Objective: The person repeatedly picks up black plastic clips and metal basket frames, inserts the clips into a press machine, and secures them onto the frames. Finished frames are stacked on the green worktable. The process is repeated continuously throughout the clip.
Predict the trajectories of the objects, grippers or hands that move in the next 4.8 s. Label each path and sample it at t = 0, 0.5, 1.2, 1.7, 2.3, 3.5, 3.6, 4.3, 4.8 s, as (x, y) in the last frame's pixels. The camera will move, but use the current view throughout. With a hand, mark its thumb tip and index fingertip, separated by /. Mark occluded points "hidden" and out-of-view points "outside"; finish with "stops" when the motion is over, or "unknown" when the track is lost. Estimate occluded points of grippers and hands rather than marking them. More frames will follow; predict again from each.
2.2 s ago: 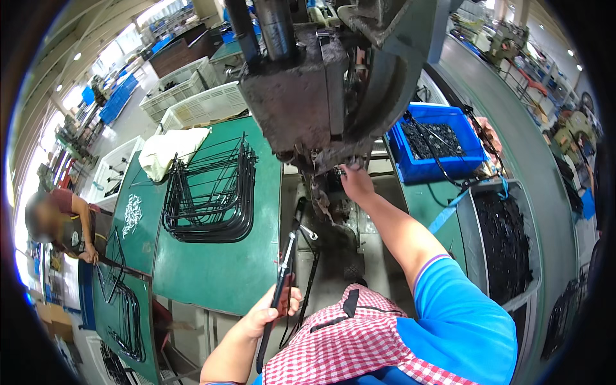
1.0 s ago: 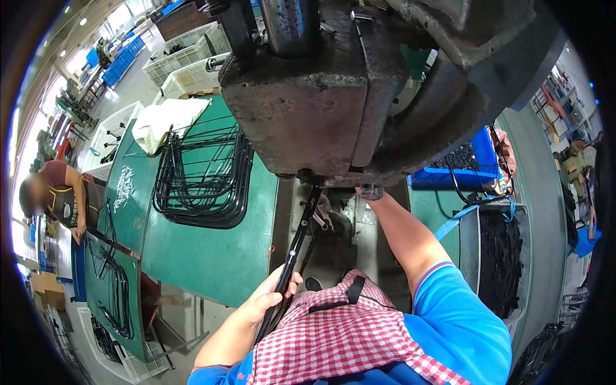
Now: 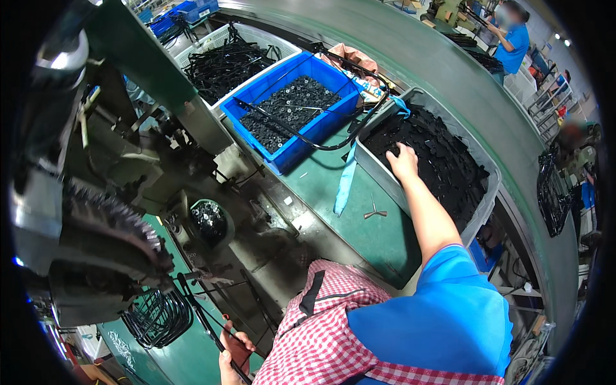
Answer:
black U-shaped metal basket frame: (226, 322) (225, 322) (230, 332) (229, 329) (230, 319) (223, 323) (223, 323) (265, 363) (319, 336)
flat black clip plate: hidden (406, 162) (195, 269) (193, 266) (200, 246) (198, 253) (197, 252) outside (272, 327)
left hand: (226, 352)/(229, 321) (229, 348)/(232, 322) (232, 339)/(238, 314) (229, 337)/(236, 312) (232, 328)/(235, 303) (231, 336)/(230, 310) (231, 335)/(230, 310) outside (328, 331)/(295, 313)
right hand: (388, 155)/(399, 143) (407, 157)/(410, 158) (191, 257)/(188, 253) (190, 245)/(179, 245) (192, 235)/(197, 236) (191, 242)/(192, 228) (192, 242)/(193, 229) (300, 242)/(285, 263) (309, 340)/(314, 333)

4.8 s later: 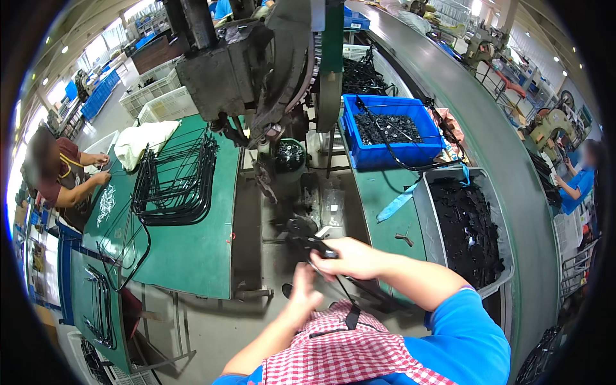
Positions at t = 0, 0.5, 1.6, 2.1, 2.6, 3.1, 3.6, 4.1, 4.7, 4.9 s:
black U-shaped metal basket frame: (329, 268) (249, 228) (244, 221) (247, 220) (249, 228) (275, 243) (278, 244) (250, 227) (244, 224) (245, 225)
flat black clip plate: hidden hidden hidden hidden hidden hidden (451, 225) (280, 182) (266, 165) (268, 164)
left hand: (320, 292)/(304, 261) (258, 249)/(256, 227) (234, 239)/(252, 225) (239, 241)/(254, 227) (235, 237)/(244, 218) (256, 232)/(251, 214) (257, 235)/(256, 216) (249, 241)/(256, 222) (243, 237)/(257, 217) (244, 237)/(258, 216)
right hand: (321, 263)/(325, 265) (240, 189)/(242, 202) (299, 166)/(302, 162) (266, 163)/(271, 153) (340, 188)/(354, 169) (440, 233)/(450, 225) (453, 223)/(455, 223) (287, 169)/(285, 171) (271, 147)/(276, 159) (275, 148)/(278, 158)

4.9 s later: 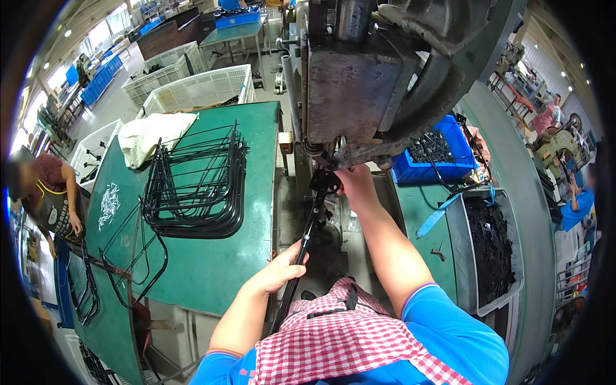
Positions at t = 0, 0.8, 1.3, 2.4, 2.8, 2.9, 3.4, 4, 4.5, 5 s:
black U-shaped metal basket frame: (302, 252) (305, 254) (355, 298) (474, 145) (451, 150) (452, 149) (442, 143) (438, 156) stops
black U-shaped metal basket frame: hidden hidden hidden hidden hidden hidden hidden hidden (180, 186) (167, 185)
black U-shaped metal basket frame: (457, 159) (457, 159) (457, 159) (457, 159) (444, 157) (445, 156) (437, 150) (438, 160) stops
flat black clip plate: hidden hidden hidden (508, 93) (465, 114) (466, 114) (460, 111) hidden hidden hidden
flat black clip plate: (325, 182) (322, 184) (382, 242) (412, 98) (400, 118) (401, 115) (391, 99) hidden hidden hidden
left hand: (308, 270)/(312, 239) (309, 267)/(314, 236) (322, 327)/(341, 282) (430, 160)/(423, 153) (416, 162)/(412, 148) (414, 162)/(410, 148) (389, 154)/(386, 133) (379, 213)/(380, 201) (165, 285)/(163, 287) (156, 225)/(148, 231)
right hand: (334, 164)/(336, 176) (330, 170)/(333, 177) (377, 251)/(374, 258) (510, 170)/(511, 170) (478, 168)/(478, 164) (479, 168)/(479, 162) (472, 171)/(472, 163) (438, 194)/(436, 187) (275, 275)/(268, 272) (251, 264)/(248, 263)

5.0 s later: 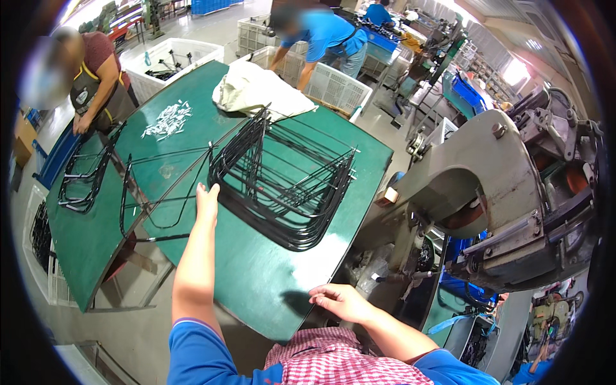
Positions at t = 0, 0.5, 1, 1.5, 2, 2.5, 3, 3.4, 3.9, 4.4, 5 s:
black U-shaped metal basket frame: (282, 173) (299, 161) (390, 199) (446, 343) (433, 359) (378, 333) (394, 320) (406, 316) (401, 314) (427, 343) (452, 375)
left hand: (216, 185)/(199, 182) (232, 160)/(226, 154) (346, 279)/(349, 261) (376, 374)/(380, 290) (365, 381)/(386, 319) (369, 350)/(379, 320) (382, 334)/(387, 309) (391, 331)/(394, 307) (384, 326)/(383, 306) (375, 319)/(379, 302) (373, 314)/(370, 294)
right hand: (318, 299)/(311, 295) (348, 309)/(343, 304) (413, 201)/(372, 181) (342, 342)/(355, 314) (422, 258)/(427, 250) (410, 253)/(417, 245) (427, 289)/(428, 282) (421, 301)/(424, 293) (421, 282)/(423, 275) (417, 284)/(436, 268) (448, 360)/(457, 358)

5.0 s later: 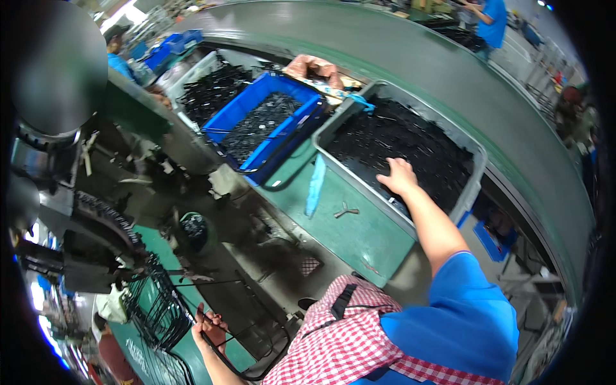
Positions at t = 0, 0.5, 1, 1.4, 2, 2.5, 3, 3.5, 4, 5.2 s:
black U-shaped metal basket frame: (231, 327) (237, 319) (222, 323) (202, 319) (205, 316) (205, 318) (205, 318) (206, 350) (258, 333) (200, 320)
flat black clip plate: hidden (385, 170) (386, 158) (213, 254) (173, 269) (176, 266) (175, 268) (188, 312) (158, 342) hidden
left hand: (198, 322)/(200, 304) (197, 319)/(202, 302) (196, 323)/(201, 303) (198, 325)/(206, 302) (205, 322)/(209, 299) (204, 320)/(207, 295) (206, 322)/(207, 298) (215, 375)/(219, 355) (221, 347)/(207, 330) (207, 344)/(212, 323)
right hand: (379, 179)/(388, 160) (390, 169)/(394, 168) (388, 145)/(389, 145) (218, 255)/(215, 238) (187, 265)/(175, 269) (188, 265)/(180, 267) (188, 267)/(180, 269) (272, 266)/(273, 262) (303, 305)/(263, 309) (186, 296)/(196, 302)

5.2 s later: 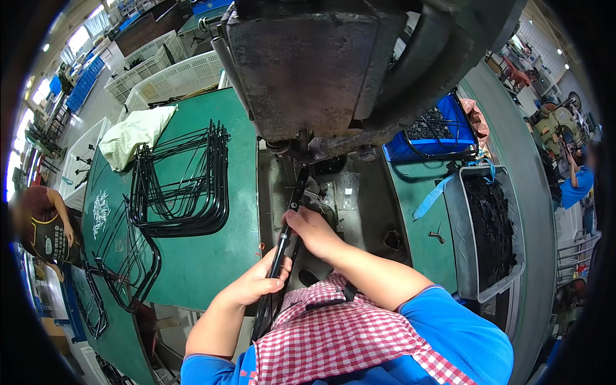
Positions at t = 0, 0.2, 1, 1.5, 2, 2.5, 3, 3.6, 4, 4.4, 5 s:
black U-shaped metal basket frame: (282, 250) (284, 248) (277, 244) (280, 243) (291, 258) (314, 272) (322, 273) (287, 248) (289, 252) stops
flat black clip plate: hidden hidden hidden hidden hidden (465, 237) (482, 229) (343, 165) (307, 173) stops
left hand: (283, 286)/(291, 260) (284, 286)/(292, 259) (273, 280)/(287, 258) (269, 280)/(285, 242) (282, 280)/(282, 238) (299, 282)/(287, 240) (305, 278)/(293, 238) (289, 283)/(290, 241) (293, 284)/(297, 245) (295, 284)/(297, 244) (301, 268)/(304, 249)
right hand: (288, 213)/(283, 225) (338, 169)/(338, 172) (331, 147)/(337, 133) (310, 173)/(312, 165) (302, 182)/(307, 162) (459, 247)/(469, 237) (488, 231)/(488, 232) (359, 173)/(363, 169) (317, 178)/(313, 173) (315, 184)/(309, 182) (316, 184)/(310, 183)

